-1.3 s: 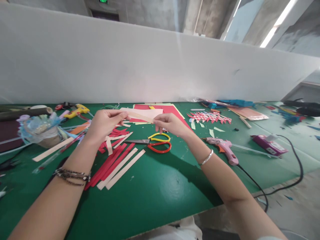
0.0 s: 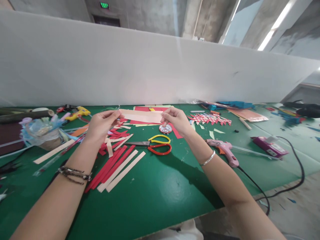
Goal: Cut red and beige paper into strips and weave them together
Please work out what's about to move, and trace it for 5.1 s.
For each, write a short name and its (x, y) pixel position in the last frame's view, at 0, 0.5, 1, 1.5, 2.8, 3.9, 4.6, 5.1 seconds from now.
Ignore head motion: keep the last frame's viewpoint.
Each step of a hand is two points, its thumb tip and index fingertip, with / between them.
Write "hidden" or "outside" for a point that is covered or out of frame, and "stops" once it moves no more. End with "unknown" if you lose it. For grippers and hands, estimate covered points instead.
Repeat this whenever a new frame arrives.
folded beige paper strip: (142, 117) (140, 116) (143, 116) (152, 121) (122, 156) (128, 174) (126, 172) (128, 174)
red paper strip: (118, 164) (118, 164) (118, 164) (118, 164) (118, 164) hidden hidden (134, 134)
folded beige paper strip: (118, 170) (118, 170) (118, 170) (118, 170) (118, 170) (155, 138) (151, 142) (151, 142)
left hand: (123, 112)/(121, 115) (122, 111)/(119, 114) (126, 116)/(123, 112) (156, 130)/(156, 120) (121, 136)/(127, 147) (132, 157)/(133, 157) (128, 151)/(131, 147) (129, 149)/(134, 144)
right hand: (161, 113)/(165, 117) (161, 113)/(166, 121) (164, 111)/(173, 120) (156, 120)/(164, 129) (135, 166)/(130, 159) (162, 130)/(161, 126) (132, 150)/(129, 150) (135, 129)/(135, 127)

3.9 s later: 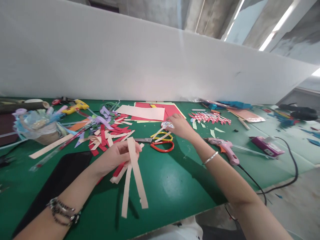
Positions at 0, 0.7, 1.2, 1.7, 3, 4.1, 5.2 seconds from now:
folded beige paper strip: (134, 170) (132, 168) (133, 171) (136, 162) (144, 155) (132, 164) (159, 174)
red paper strip: hidden hidden (144, 129) (146, 130) (168, 154) (159, 175) (151, 167)
left hand: (138, 153)/(138, 153) (134, 146)/(136, 143) (135, 145)/(139, 140) (136, 139)/(138, 144) (140, 142)/(146, 147) (150, 161)/(155, 160) (149, 152)/(152, 153)
right hand: (166, 127)/(164, 123) (135, 146)/(132, 146) (139, 125)/(140, 123) (165, 127)/(166, 125) (154, 160)/(151, 163) (152, 165)/(146, 167) (149, 165)/(147, 166)

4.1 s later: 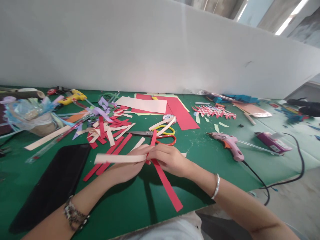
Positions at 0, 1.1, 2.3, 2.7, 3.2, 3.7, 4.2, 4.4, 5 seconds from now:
folded beige paper strip: (131, 158) (160, 169) (152, 182) (147, 185) (136, 170) (135, 175) (142, 179) (144, 182) (166, 180)
red paper strip: (161, 173) (153, 166) (157, 143) (154, 147) (153, 145) (153, 147) (155, 149) (155, 150) (158, 149)
left hand: (151, 156)/(156, 155) (150, 146)/(153, 147) (153, 153)/(156, 139) (155, 153)/(158, 143) (152, 146)/(154, 150) (153, 147)/(152, 154) (155, 150)/(155, 145) (155, 151)/(154, 151) (154, 152)/(148, 157)
right hand: (153, 160)/(147, 162) (150, 160)/(148, 161) (162, 146)/(166, 136) (155, 152)/(154, 146) (155, 148)/(157, 158) (154, 149)/(154, 158) (155, 150)/(156, 156) (156, 151)/(156, 157) (161, 145)/(160, 141)

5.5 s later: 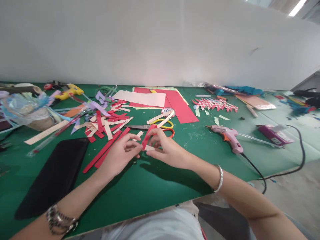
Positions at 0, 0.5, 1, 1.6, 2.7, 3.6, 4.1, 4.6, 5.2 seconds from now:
folded beige paper strip: (151, 149) (175, 168) (167, 161) (165, 162) (172, 159) (169, 159) (169, 161) (173, 160) (168, 154)
red paper strip: (146, 140) (145, 146) (146, 152) (146, 154) (147, 149) (149, 149) (155, 150) (156, 151) (151, 169)
folded beige paper strip: (138, 135) (138, 135) (138, 135) (123, 153) (177, 129) (175, 137) (171, 129) (168, 118) (169, 128)
left hand: (145, 145)/(140, 143) (145, 167)/(148, 169) (140, 176)/(149, 172) (139, 181)/(150, 173) (149, 165)/(152, 157) (147, 165)/(149, 150) (147, 165)/(153, 166) (145, 166)/(156, 168) (148, 166)/(155, 160)
right hand: (148, 153)/(148, 138) (151, 166)/(148, 162) (139, 133)/(135, 136) (130, 146)/(128, 141) (174, 139)/(170, 129) (166, 145)/(165, 144) (161, 136)/(159, 135) (161, 126)/(158, 124) (160, 135)/(158, 135)

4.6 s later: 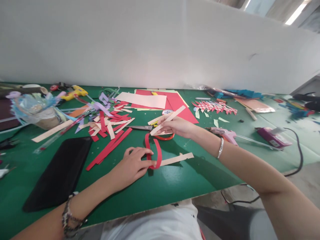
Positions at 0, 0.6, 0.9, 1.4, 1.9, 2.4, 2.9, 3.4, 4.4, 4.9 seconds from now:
folded beige paper strip: (173, 160) (168, 153) (164, 156) (167, 154) (168, 154) (167, 155) (167, 154) (167, 154) (162, 158) (162, 157)
red paper strip: (156, 151) (152, 168) (151, 146) (151, 145) (152, 144) (154, 149) (153, 147) (152, 147) (149, 152) (150, 149)
folded beige paper strip: (169, 119) (169, 128) (168, 139) (168, 118) (164, 114) (175, 130) (178, 128) (173, 126) (162, 145) (159, 139)
left hand: (145, 164)/(156, 167) (149, 165)/(155, 159) (148, 164)/(152, 158) (148, 165)/(154, 156) (148, 165)/(154, 158) (148, 165)/(153, 157) (148, 164)/(152, 157) (148, 164)/(152, 158) (149, 164)/(150, 145) (148, 163)/(155, 142)
right hand: (161, 127)/(159, 124) (161, 135)/(159, 134) (160, 143)/(157, 144) (159, 121)/(161, 119) (158, 117)/(161, 115) (165, 132)/(170, 132) (170, 127)/(174, 127) (166, 126)/(172, 127) (159, 146)/(158, 143) (157, 141)/(153, 136)

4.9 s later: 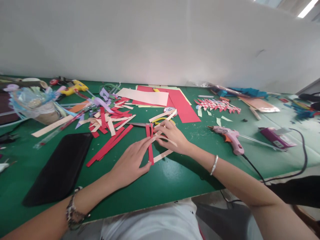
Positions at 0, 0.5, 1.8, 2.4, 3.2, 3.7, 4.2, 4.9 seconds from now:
folded beige paper strip: (163, 155) (164, 154) (160, 162) (160, 163) (158, 163) (158, 163) (165, 160) (168, 159)
red paper strip: (150, 147) (150, 146) (148, 152) (148, 152) (145, 150) (145, 149) (144, 148) hidden
folded beige paper strip: (160, 137) (159, 135) (155, 150) (155, 155) (157, 155) (156, 154) (161, 151) (164, 149)
left hand: (149, 161)/(156, 140) (150, 161)/(155, 145) (149, 167)/(150, 144) (150, 168)/(151, 146) (151, 164)/(148, 145) (142, 183)/(154, 160) (133, 200)/(150, 170) unknown
right hand: (158, 139)/(154, 134) (157, 137)/(155, 129) (154, 154)/(150, 147) (154, 153)/(163, 156) (153, 157)/(154, 155) (157, 154)/(154, 154) (172, 145)/(168, 145) (160, 177)/(150, 159)

